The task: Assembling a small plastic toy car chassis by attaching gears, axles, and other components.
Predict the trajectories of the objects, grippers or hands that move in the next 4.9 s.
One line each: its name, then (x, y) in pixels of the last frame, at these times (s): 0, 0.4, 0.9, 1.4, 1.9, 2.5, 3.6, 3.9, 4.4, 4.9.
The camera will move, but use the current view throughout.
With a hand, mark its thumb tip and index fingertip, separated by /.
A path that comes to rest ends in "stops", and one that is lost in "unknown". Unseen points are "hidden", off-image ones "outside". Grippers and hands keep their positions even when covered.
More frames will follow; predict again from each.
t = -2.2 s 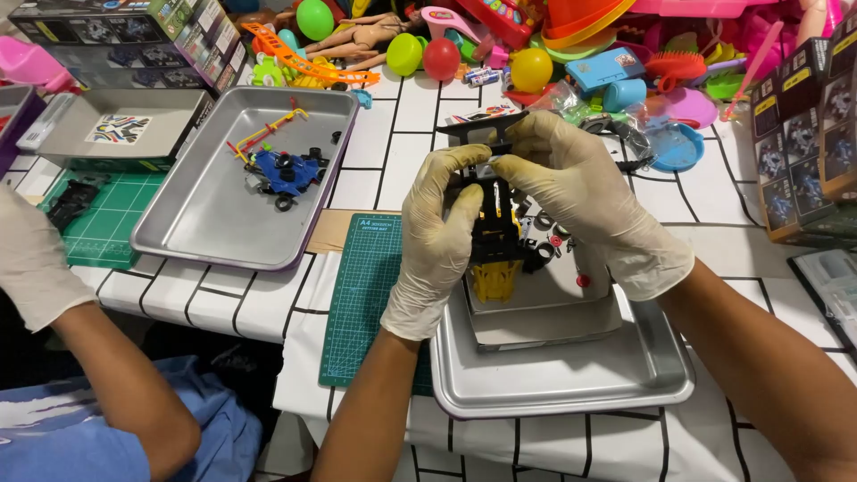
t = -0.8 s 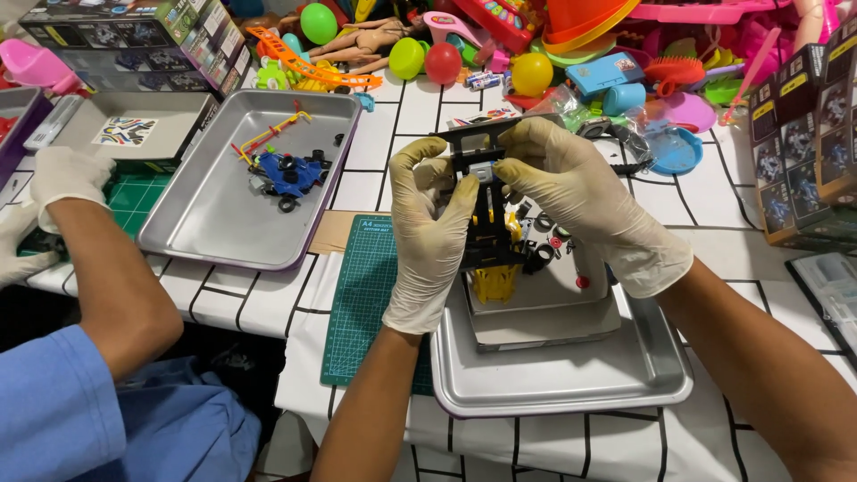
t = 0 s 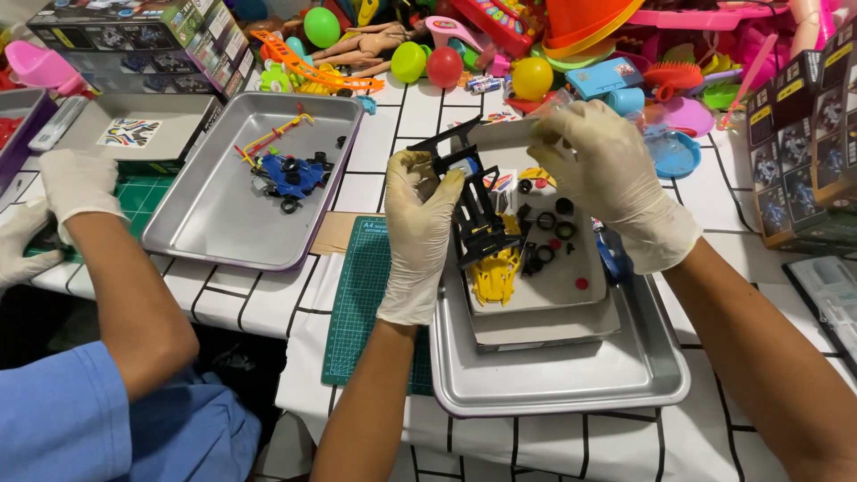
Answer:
black toy car chassis: (469, 195) (454, 189) (454, 186) (476, 199) (481, 212) (495, 185) (493, 183) (497, 192) stops
blue and white AA battery: hidden hidden hidden hidden (597, 185) (513, 183) (510, 185) (510, 184) (510, 190) (519, 195)
left hand: (461, 168)/(430, 153) (440, 162)/(408, 153) (435, 161)/(424, 157) (454, 163)/(448, 154) (472, 168)/(457, 156) (492, 189)/(467, 142) (490, 191)/(467, 150) (490, 184)/(473, 153) stops
right hand: (533, 154)/(533, 141) (535, 197)/(535, 184) (588, 130)/(597, 114) (601, 219)/(593, 208) (595, 202)/(590, 173) (510, 187)/(507, 175) (515, 193)/(517, 176) (516, 187)/(515, 173) (508, 189)/(511, 178) (511, 194)/(515, 187)

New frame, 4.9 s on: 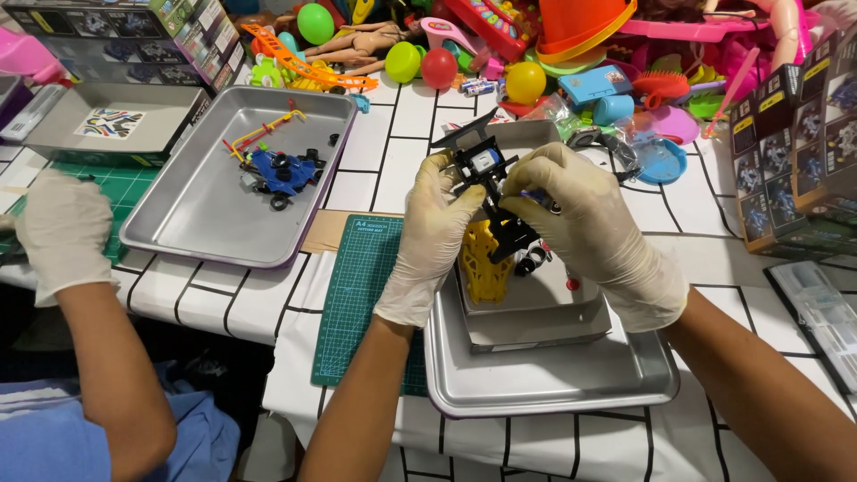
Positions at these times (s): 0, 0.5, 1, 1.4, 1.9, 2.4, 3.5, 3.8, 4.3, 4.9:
black toy car chassis: (493, 191) (486, 190) (489, 187) (490, 183) (493, 184) (496, 182) (500, 193) (509, 197) (497, 189) (488, 174)
blue and white AA battery: (516, 195) (488, 190) (489, 190) (490, 189) (493, 190) (510, 179) (524, 193) (519, 209) (494, 197) (486, 178)
left hand: (488, 186)/(469, 154) (484, 186)/(457, 157) (494, 190)/(466, 154) (487, 187)/(462, 152) (493, 191)/(452, 154) (489, 188)/(468, 147) (484, 212)/(483, 140) (506, 221)/(495, 140) (501, 206)/(475, 133) (492, 189)/(461, 130)
right hand: (507, 195)/(512, 187) (504, 209)/(493, 186) (498, 216)/(502, 204) (498, 215)/(507, 192) (499, 213)/(509, 194) (533, 184)/(529, 172) (540, 181)/(540, 165) (522, 190)/(521, 175) (505, 191)/(494, 180) (499, 198)/(496, 179)

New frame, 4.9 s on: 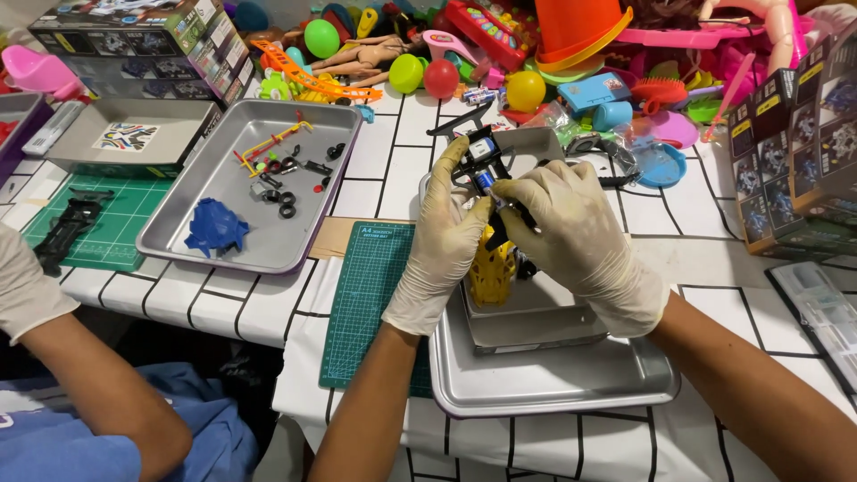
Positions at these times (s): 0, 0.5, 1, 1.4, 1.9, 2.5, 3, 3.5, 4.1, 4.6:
black toy car chassis: (490, 181) (488, 176) (493, 181) (497, 184) (491, 180) (448, 163) (452, 171) (474, 178) (492, 189) (498, 191)
blue and white AA battery: (487, 185) (487, 181) (493, 186) (495, 189) (483, 185) (437, 166) (445, 171) (469, 179) (489, 193) (494, 195)
blue and white AA battery: hidden hidden hidden hidden hidden hidden hidden (584, 149) (507, 189) (508, 189)
left hand: (493, 195)/(463, 139) (499, 196)/(467, 136) (502, 213)/(497, 161) (489, 217)/(498, 166) (494, 198)/(486, 157) (451, 179)/(433, 138) (459, 183)/(444, 142) (479, 195)/(467, 149) (495, 216)/(497, 164) (491, 220)/(496, 169)
right hand: (500, 204)/(497, 186) (506, 194)/(503, 185) (504, 192)/(508, 191) (503, 191)/(504, 189) (527, 163)/(522, 164) (553, 196)/(543, 190) (586, 192)/(574, 191) (581, 167)/(583, 140) (499, 212)/(508, 194) (499, 211)/(511, 181)

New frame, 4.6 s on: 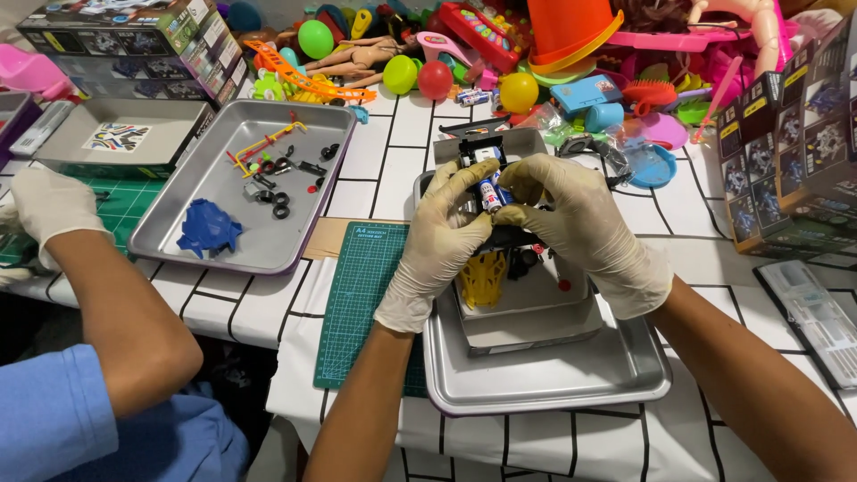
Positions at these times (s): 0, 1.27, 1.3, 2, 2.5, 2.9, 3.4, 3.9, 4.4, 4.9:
black toy car chassis: (493, 190) (494, 188) (494, 189) (496, 189) (498, 192) (494, 189) (493, 189) (494, 190) (493, 188) (468, 175)
blue and white AA battery: (489, 194) (488, 191) (488, 191) (488, 196) (488, 198) (486, 193) (486, 193) (486, 191) (486, 189) (458, 179)
blue and white AA battery: (502, 189) (502, 190) (502, 190) (502, 195) (502, 198) (500, 190) (501, 190) (500, 189) (499, 187) (472, 177)
left hand: (485, 219)/(490, 169) (503, 207)/(479, 167) (502, 206)/(479, 166) (487, 210)/(500, 167) (496, 212)/(496, 176) (498, 211)/(497, 184) (502, 211)/(498, 180) (501, 207)/(499, 179) (503, 208)/(498, 177) (484, 190)/(480, 161)
right hand: (493, 211)/(505, 181) (490, 212)/(505, 177) (490, 212)/(505, 177) (491, 215)/(514, 180) (488, 220)/(516, 182) (488, 217)/(523, 181) (488, 215)/(516, 176) (486, 210)/(513, 177) (487, 210)/(515, 175) (530, 192)/(535, 173)

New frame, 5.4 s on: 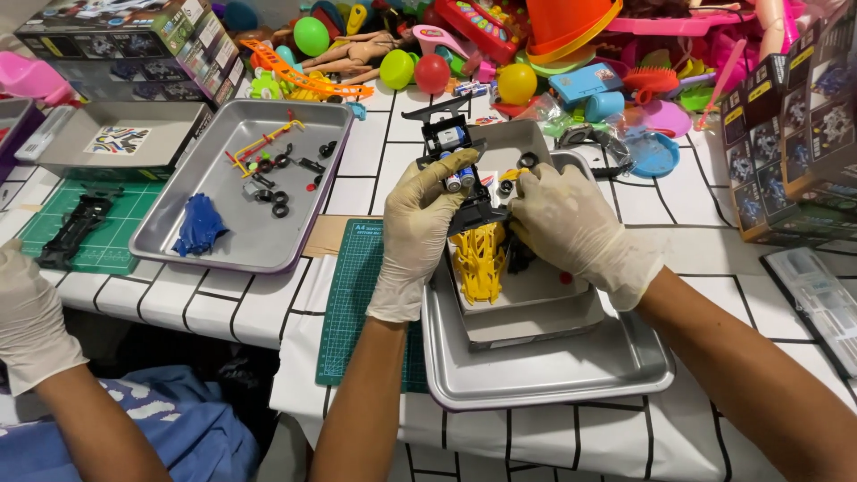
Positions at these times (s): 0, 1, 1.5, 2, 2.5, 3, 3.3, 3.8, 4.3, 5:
black toy car chassis: (459, 166) (464, 170) (464, 170) (468, 170) (470, 171) (473, 173) stops
blue and white AA battery: (450, 171) (455, 174) (456, 174) (459, 175) (460, 175) (463, 177) stops
blue and white AA battery: (465, 169) (469, 171) (471, 171) (474, 172) (475, 172) (478, 174) stops
thin metal axle: hidden hidden (502, 188) (502, 182) (491, 191) (486, 192) stops
right hand: (515, 223)/(519, 209) (550, 175)/(541, 157) (514, 186)/(516, 177) (516, 178)/(518, 171) (511, 174)/(519, 174) (509, 176)/(512, 178) stops

